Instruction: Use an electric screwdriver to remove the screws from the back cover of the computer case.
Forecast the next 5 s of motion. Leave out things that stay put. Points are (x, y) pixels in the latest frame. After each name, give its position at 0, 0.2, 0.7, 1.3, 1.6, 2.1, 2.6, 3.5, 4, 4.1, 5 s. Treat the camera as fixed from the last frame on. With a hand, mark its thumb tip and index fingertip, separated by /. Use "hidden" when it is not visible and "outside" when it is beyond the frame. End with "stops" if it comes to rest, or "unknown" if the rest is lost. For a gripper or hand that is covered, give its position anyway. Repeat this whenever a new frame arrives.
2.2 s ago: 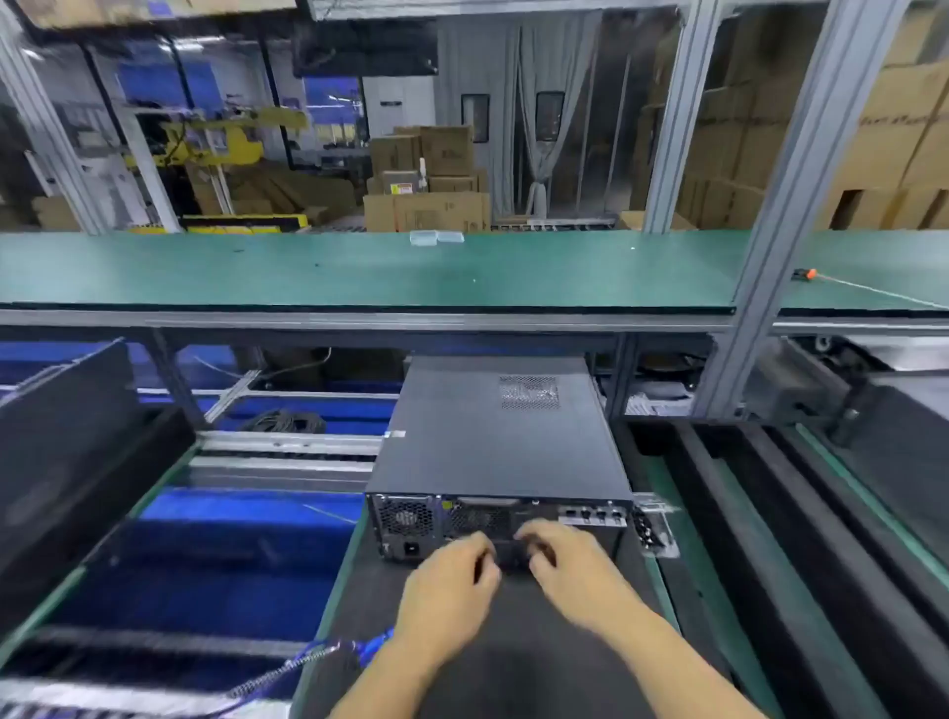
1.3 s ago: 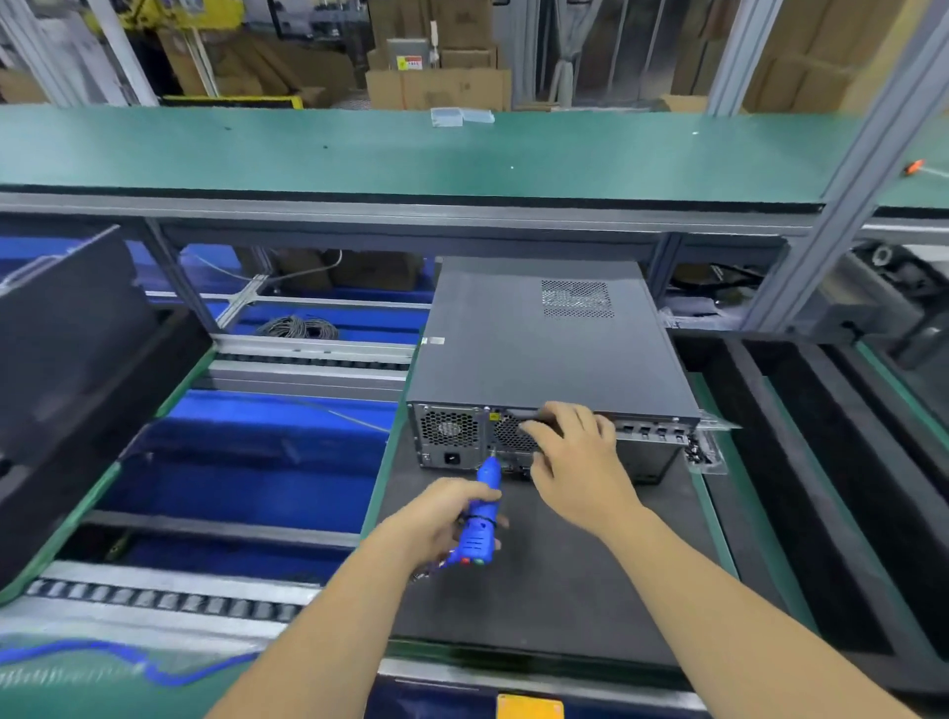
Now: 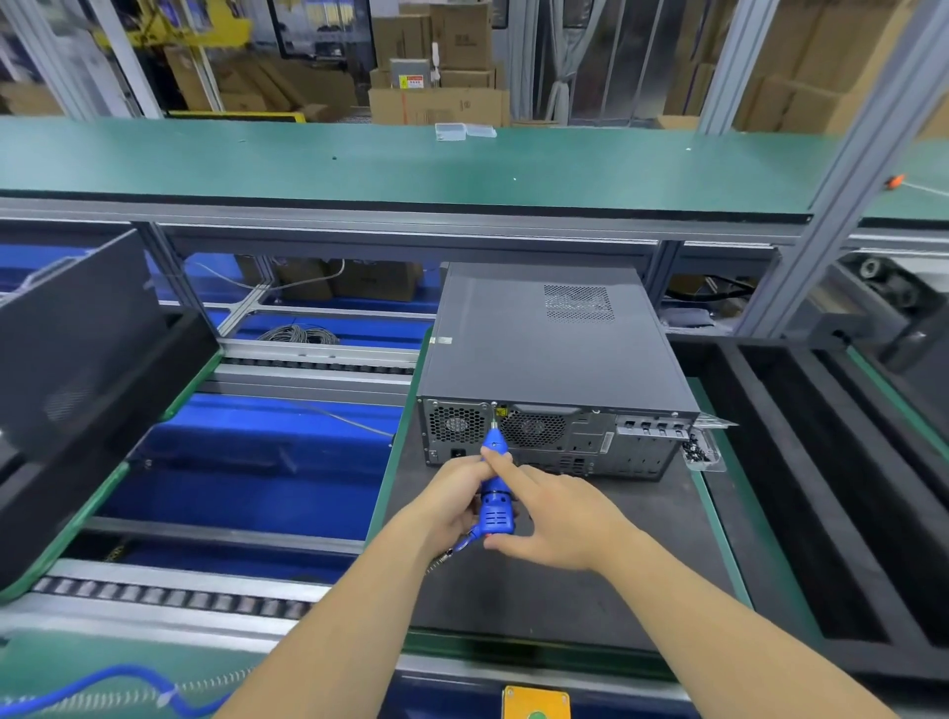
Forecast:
blue electric screwdriver: (495, 485) (495, 485) (493, 486) (495, 481) (493, 481) (496, 481) (492, 482) (500, 478) (502, 479) (503, 485) (596, 494)
left hand: (516, 463)/(520, 476) (514, 460)/(520, 475) (511, 464)/(518, 475) (508, 468)/(519, 473) (507, 466)/(518, 470) (506, 463)/(519, 474) (501, 459)/(517, 471) (490, 448)/(506, 456) (500, 413)/(503, 418) (501, 419)/(503, 421) (579, 435)/(596, 461)
right hand: (488, 539)/(484, 442) (486, 536)/(484, 441) (485, 540)/(481, 442) (488, 537)/(481, 439) (486, 531)/(477, 435) (485, 535)/(478, 434) (480, 543)/(482, 434) (477, 539)/(479, 443) (479, 542)/(479, 503) (480, 551)/(479, 514) (560, 558)/(554, 520)

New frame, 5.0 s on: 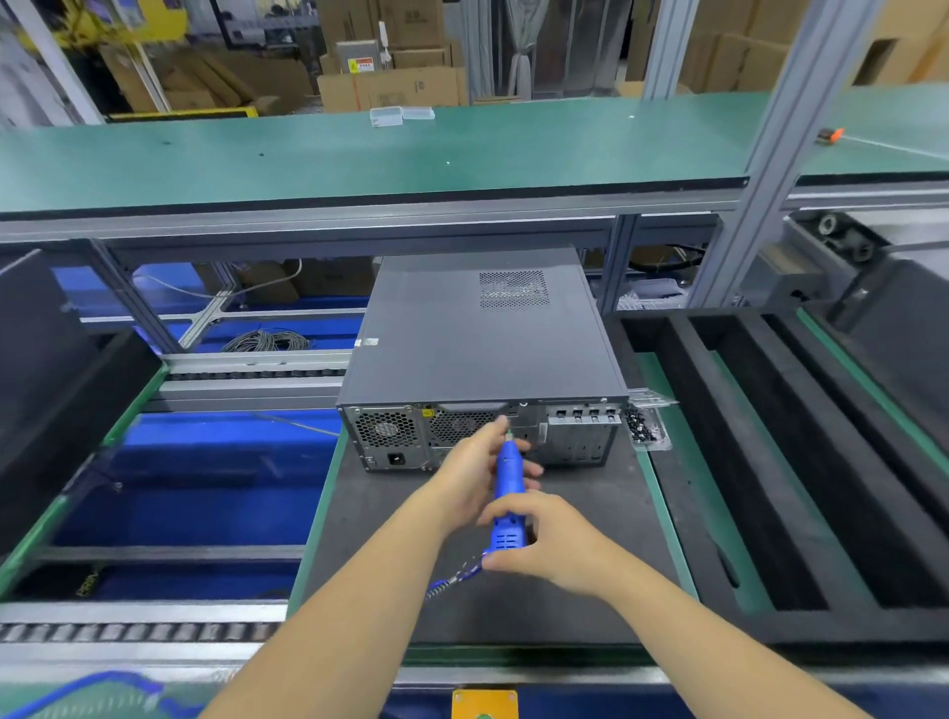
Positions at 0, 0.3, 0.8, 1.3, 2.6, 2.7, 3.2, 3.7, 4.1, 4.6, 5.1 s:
blue electric screwdriver: (509, 495) (580, 500) (631, 489) (632, 479) (533, 544) (520, 545) (495, 546) (462, 534) (344, 539) (353, 539) (350, 520)
left hand: (506, 430)/(526, 455) (576, 442)/(588, 454) (616, 435)/(627, 441) (588, 424)/(617, 434) (443, 504)/(440, 505) (430, 513)/(427, 514) (407, 525)/(416, 511) (487, 512)/(473, 513) (363, 538)/(356, 537) (369, 541)/(352, 520) (362, 511)/(347, 483)
right hand: (479, 564)/(475, 524) (561, 572)/(558, 525) (609, 550)/(607, 514) (616, 547)/(606, 509) (519, 630)/(508, 579) (505, 628)/(497, 579) (474, 625)/(471, 575) (442, 597)/(434, 538) (465, 534)/(464, 557) (450, 553)/(451, 538) (419, 528)/(419, 531)

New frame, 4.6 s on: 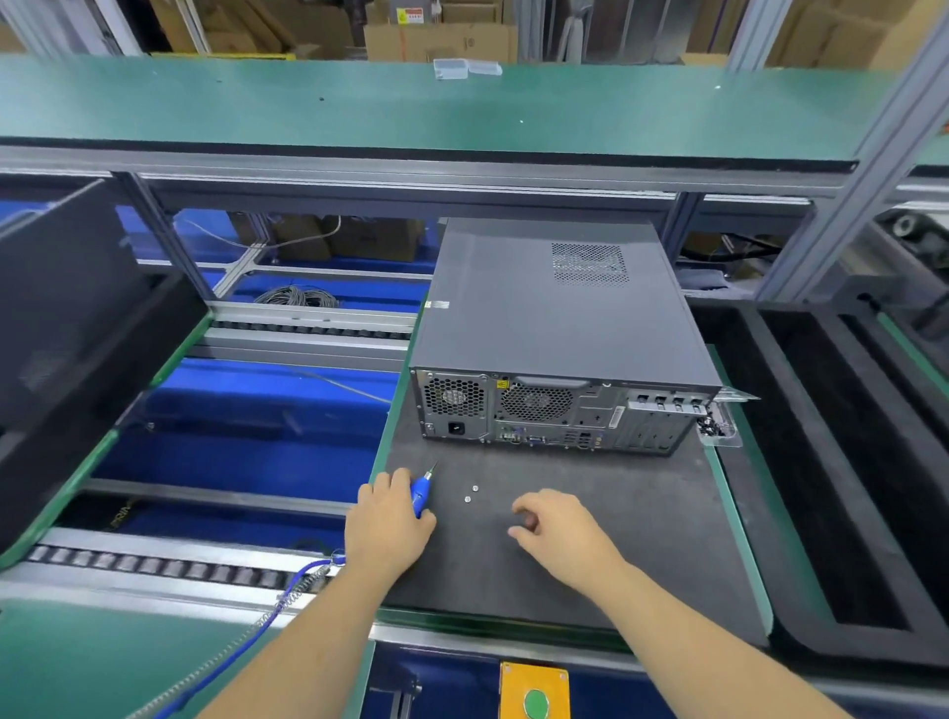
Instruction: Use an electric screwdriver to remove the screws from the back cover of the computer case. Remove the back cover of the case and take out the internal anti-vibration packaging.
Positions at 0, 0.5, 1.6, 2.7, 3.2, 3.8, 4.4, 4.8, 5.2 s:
dark grey case cover panel: (560, 301) (560, 301) (560, 301) (558, 305) (560, 293) (623, 46) outside outside outside
left hand: (425, 507)/(408, 485) (422, 477)/(406, 447) (638, 469)/(643, 473) (530, 395)/(529, 325) (510, 376)/(529, 326) (672, 23)/outside outside outside outside
right hand: (511, 528)/(510, 513) (475, 499)/(472, 502) (717, 434)/(718, 422) (566, 397)/(558, 343) (583, 393)/(578, 346) (737, 75)/(741, 49) outside outside outside

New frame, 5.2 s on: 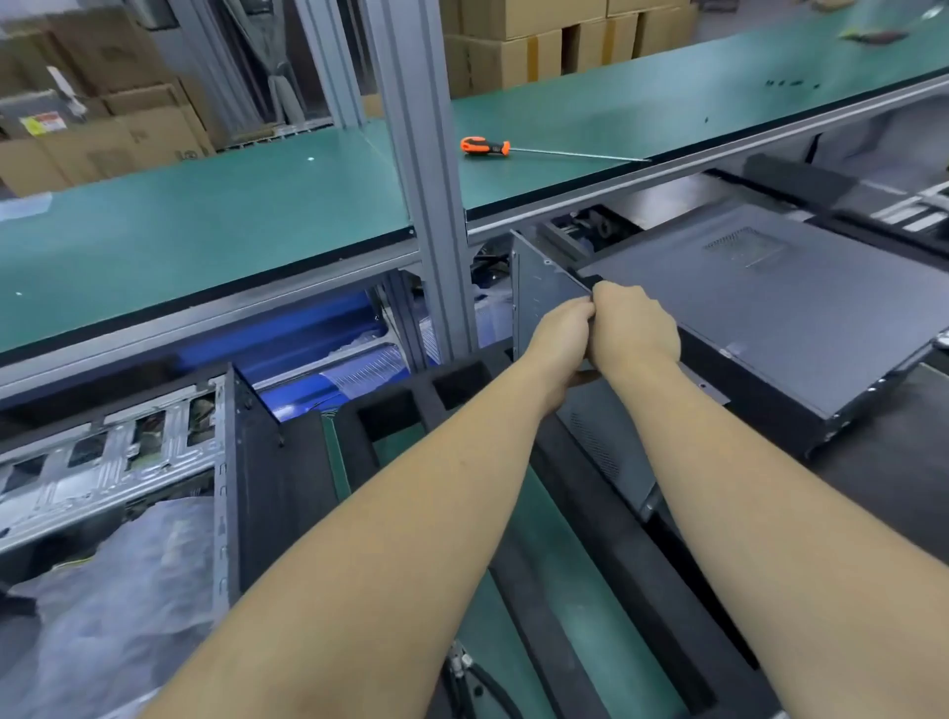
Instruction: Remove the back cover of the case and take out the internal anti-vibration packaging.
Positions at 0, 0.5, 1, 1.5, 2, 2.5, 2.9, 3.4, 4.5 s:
dark grey case cover panel: (601, 374) (621, 373) (574, 391) stops
desktop computer case: (133, 549) (133, 549) (133, 549) (91, 621) outside stops
translucent bubble wrap packaging: (119, 608) (119, 608) (119, 608) (119, 608) (118, 606) outside outside outside hidden
left hand: (597, 316)/(617, 318) (515, 356)/(519, 338) (136, 532)/(155, 499) outside (67, 672)/(83, 602) (39, 627)/outside outside outside unknown
right hand: (614, 322)/(606, 315) (623, 336)/(640, 269) (257, 518)/(289, 484) (251, 618)/(263, 527) (174, 611)/(168, 577) outside outside outside unknown

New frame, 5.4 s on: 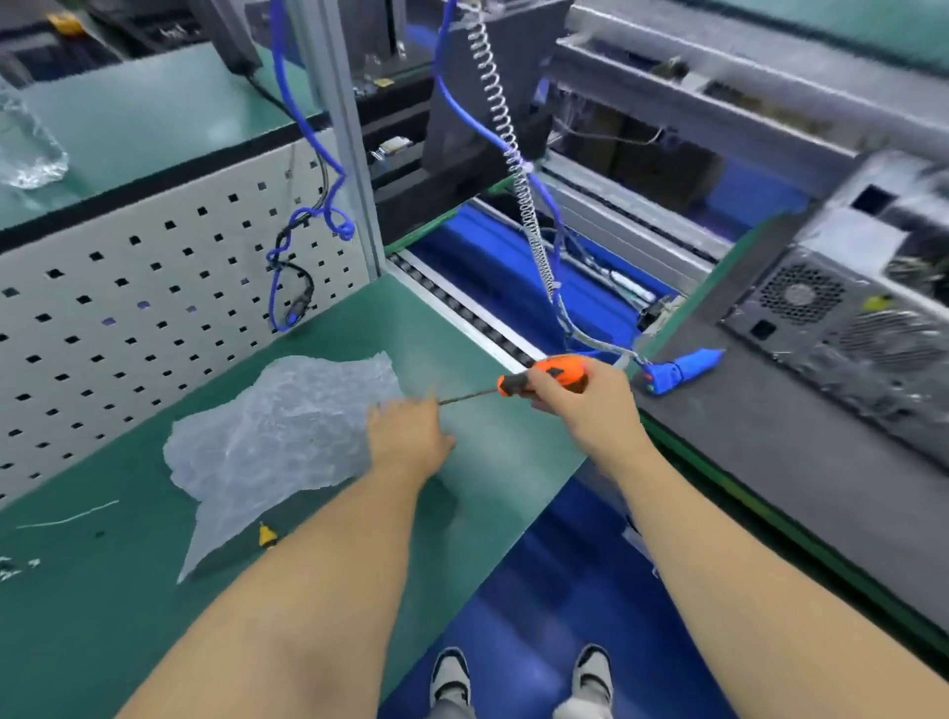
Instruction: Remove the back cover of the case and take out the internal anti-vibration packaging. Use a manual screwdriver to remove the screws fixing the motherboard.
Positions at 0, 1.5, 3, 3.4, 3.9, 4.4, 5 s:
desktop computer case: (860, 304) outside outside outside stops
orange and black manual screwdriver: (519, 383) outside outside outside outside outside outside
left hand: (449, 435)/(429, 412) (859, 247)/(841, 198) (896, 241)/(902, 210) (903, 290)/(891, 283) (905, 276)/(904, 302) (899, 288)/(904, 288) (898, 284)/(905, 292)
right hand: (529, 377)/(526, 383) outside outside outside outside outside outside

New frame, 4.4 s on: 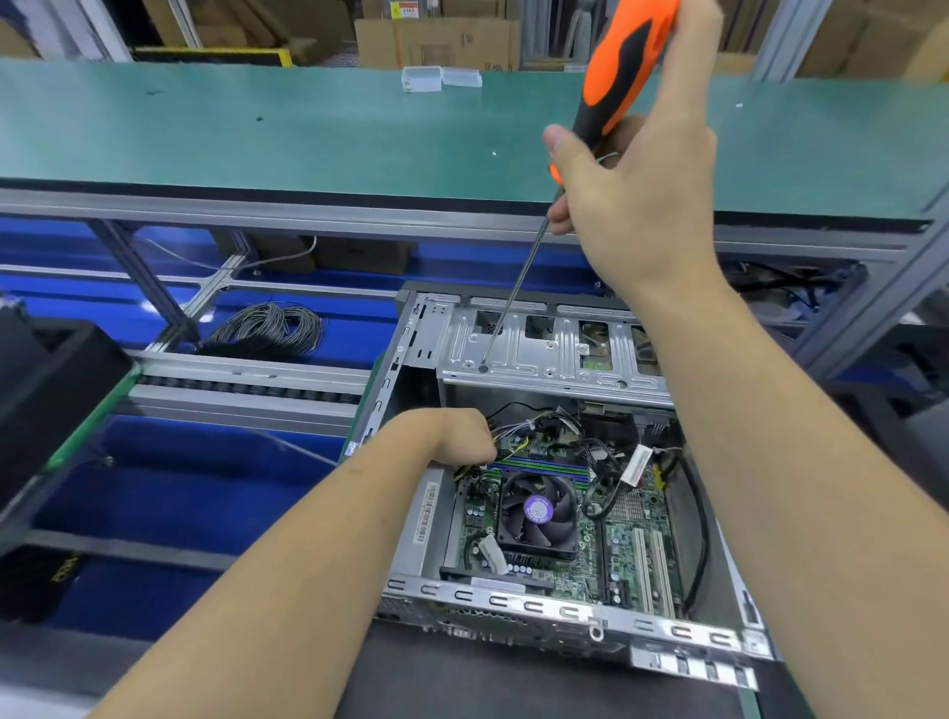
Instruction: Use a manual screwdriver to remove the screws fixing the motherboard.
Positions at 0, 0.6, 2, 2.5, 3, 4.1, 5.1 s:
orange and black manual screwdriver: (578, 148) (524, 233) (488, 261) (492, 261) (493, 270) stops
left hand: (476, 453)/(481, 450) (470, 454)/(483, 455) (476, 446)/(479, 452) (459, 440)/(486, 447) (443, 399)/(467, 408) (469, 448)/(450, 468) (460, 461)/(492, 442)
right hand: (557, 125)/(641, 24) (503, 237)/(554, 120) (473, 270)/(478, 174) (475, 270)/(484, 181) (474, 225)/(474, 192) (470, 240)/(467, 182) (468, 241)/(467, 180)

